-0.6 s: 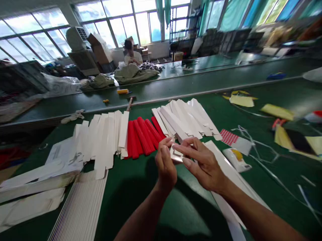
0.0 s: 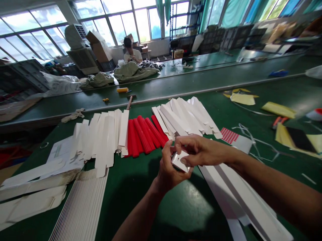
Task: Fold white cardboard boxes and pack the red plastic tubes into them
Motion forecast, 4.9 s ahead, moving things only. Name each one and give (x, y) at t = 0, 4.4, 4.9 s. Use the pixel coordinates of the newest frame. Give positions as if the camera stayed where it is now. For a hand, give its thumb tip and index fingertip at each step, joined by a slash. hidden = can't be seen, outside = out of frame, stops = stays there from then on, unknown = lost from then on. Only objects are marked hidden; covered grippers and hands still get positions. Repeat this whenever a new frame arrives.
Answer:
small stack of flat white box blanks: hidden outside (56, 237)
left hand: (189, 164)/(171, 142) (57, 223)/(49, 220) (59, 224)/(57, 225)

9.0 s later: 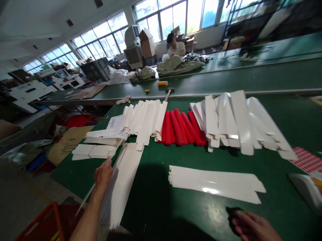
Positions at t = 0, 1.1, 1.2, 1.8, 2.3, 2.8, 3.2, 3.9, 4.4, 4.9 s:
white cardboard box: (102, 178) (243, 189) (244, 191) (243, 182) (263, 188) (266, 198) (258, 194) (256, 192) (260, 200) (254, 194)
left hand: (112, 162)/(113, 157) (243, 192)/(223, 155) (249, 190)/(231, 155) (262, 175)/(234, 148) (255, 161)/(232, 136) (240, 154)/(241, 154) (240, 163)/(238, 155) (241, 173)/(231, 174) (228, 180)/(256, 163) (255, 177)/(257, 170)

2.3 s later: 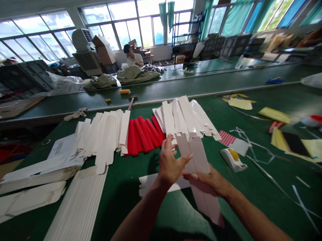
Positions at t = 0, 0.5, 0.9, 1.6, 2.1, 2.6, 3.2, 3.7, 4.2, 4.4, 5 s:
white cardboard box: (199, 174) (201, 182) (197, 181) (196, 180) (197, 186) (194, 183) (188, 185) (188, 188) (191, 191) (191, 192) (189, 190)
left hand: (191, 154)/(177, 137) (182, 151)/(182, 151) (183, 159)/(183, 152) (183, 168)/(179, 171) (172, 181)/(193, 156) (189, 170)/(194, 161) (183, 162)/(186, 153) (180, 159)/(184, 156) (185, 158)/(187, 151) (185, 155)/(188, 149) (186, 162)/(185, 155)
right hand: (191, 174)/(185, 169) (198, 176)/(186, 176) (196, 179)/(183, 176) (189, 189)/(186, 183) (204, 185)/(188, 194) (203, 176)/(179, 180) (204, 162)/(190, 154) (185, 159)/(186, 157) (192, 158)/(195, 154) (193, 160)/(190, 159) (188, 162)/(188, 155)

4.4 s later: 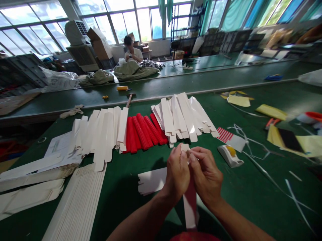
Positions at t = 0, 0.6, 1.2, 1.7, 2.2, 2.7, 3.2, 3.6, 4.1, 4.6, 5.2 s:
white cardboard box: (190, 189) (186, 186) (194, 192) (204, 183) (204, 184) (202, 179) (191, 162) (209, 112) (206, 115) stops
white cardboard box: hidden hidden hidden hidden hidden hidden hidden (175, 173) (176, 166) (179, 163) (179, 161)
left hand: (184, 152)/(187, 147) (184, 159)/(184, 152) (200, 169)/(178, 148) (208, 175)/(182, 146) (206, 179)/(181, 150) (205, 174)/(181, 148) (175, 126)/(159, 124) (178, 187)/(169, 163) (176, 174)/(173, 154) (171, 153)/(165, 145) (178, 145)/(173, 144)
right hand: (192, 157)/(189, 157) (187, 159)/(187, 153) (190, 163)/(186, 166) (207, 177)/(202, 170) (206, 174)/(202, 175) (202, 172)/(205, 167) (186, 164)/(186, 153) (205, 109)/(216, 104) (185, 177)/(180, 153) (193, 180)/(182, 161) (174, 173)/(178, 163)

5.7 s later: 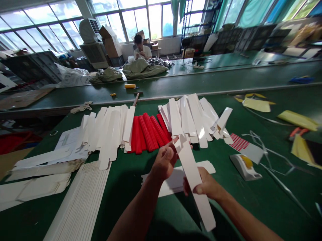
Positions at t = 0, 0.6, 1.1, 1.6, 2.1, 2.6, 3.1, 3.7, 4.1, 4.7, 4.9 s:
white cardboard box: (194, 179) (193, 191) (190, 194) (184, 205) (182, 208) (179, 207) (182, 203) (199, 205) (197, 199) (199, 199) (181, 186)
left hand: (170, 147)/(183, 138) (177, 155)/(189, 147) (186, 161)/(188, 152) (180, 171)/(173, 151) (175, 165)/(176, 152) (178, 165)/(175, 158) (190, 188)/(173, 164) (200, 198)/(179, 165) (198, 195)/(178, 168) (198, 195)/(179, 167) (187, 171)/(160, 145)
right hand: (196, 190)/(187, 182) (203, 189)/(188, 203) (198, 168)/(188, 160) (185, 170)/(189, 172) (187, 171)/(184, 170) (181, 168)/(177, 162) (185, 170)/(180, 176) (202, 194)/(198, 185) (202, 185)/(208, 189) (198, 182)/(205, 181) (194, 184)/(186, 159)

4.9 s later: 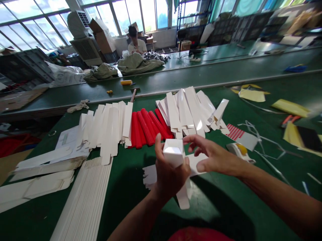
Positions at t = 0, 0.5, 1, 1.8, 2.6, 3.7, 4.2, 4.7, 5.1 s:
white cardboard box: (177, 167) (231, 159) (231, 166) stops
white cardboard box: hidden (178, 167) (177, 164) (179, 159) (182, 160) (187, 171) (196, 181) (197, 189) (200, 188)
left hand: (184, 158)/(158, 136) (178, 170)/(169, 152) (175, 175)/(171, 158) (171, 156)/(162, 148) (182, 144)/(178, 142) (181, 139)/(179, 132) (187, 147)/(184, 137) (186, 155)/(183, 144) (189, 150)/(189, 143)
right hand: (191, 168)/(183, 148) (215, 149)/(224, 147) (187, 178)/(181, 151) (187, 172)/(180, 158) (176, 170)/(181, 161) (195, 168)/(177, 168) (191, 154)/(193, 141) (197, 160)/(193, 157) (198, 154)/(198, 147)

